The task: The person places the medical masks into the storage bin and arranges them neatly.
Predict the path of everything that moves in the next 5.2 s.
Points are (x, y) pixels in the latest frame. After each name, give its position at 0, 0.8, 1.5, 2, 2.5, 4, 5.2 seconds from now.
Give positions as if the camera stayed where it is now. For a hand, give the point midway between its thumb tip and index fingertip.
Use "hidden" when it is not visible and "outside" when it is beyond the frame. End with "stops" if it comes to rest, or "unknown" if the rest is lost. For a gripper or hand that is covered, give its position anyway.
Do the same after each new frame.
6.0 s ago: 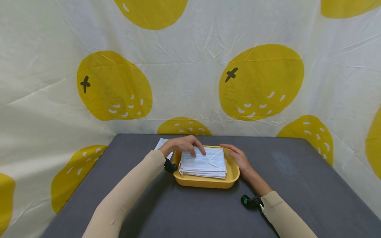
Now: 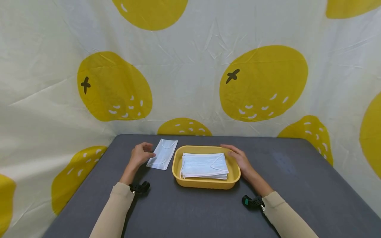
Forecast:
light blue medical mask: (163, 154) (162, 154) (159, 156) (159, 156) (159, 156) (159, 152) (167, 147)
left hand: (157, 151) (155, 154) (156, 154) (156, 153) (158, 153) (160, 146) (168, 139)

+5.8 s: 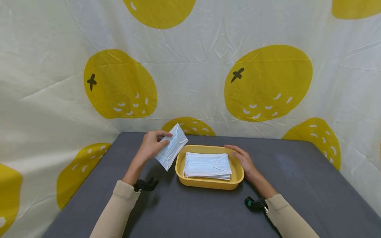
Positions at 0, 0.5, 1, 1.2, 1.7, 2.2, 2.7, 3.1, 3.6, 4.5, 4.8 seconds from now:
light blue medical mask: (171, 147) (174, 147) (178, 149) (179, 150) (180, 150) (181, 151) (182, 153) (182, 153) (183, 153) (187, 152) (188, 148)
left hand: (174, 139) (176, 139) (180, 141) (180, 141) (182, 142) (184, 143) (184, 144) (184, 144) (185, 145) (186, 146) (187, 143)

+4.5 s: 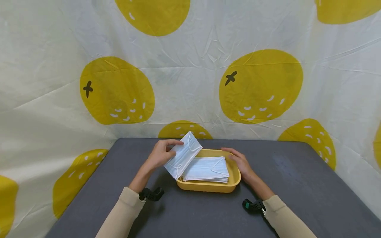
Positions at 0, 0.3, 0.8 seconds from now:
light blue medical mask: (183, 155) (184, 151) (189, 147)
left hand: (182, 149) (183, 146) (189, 141)

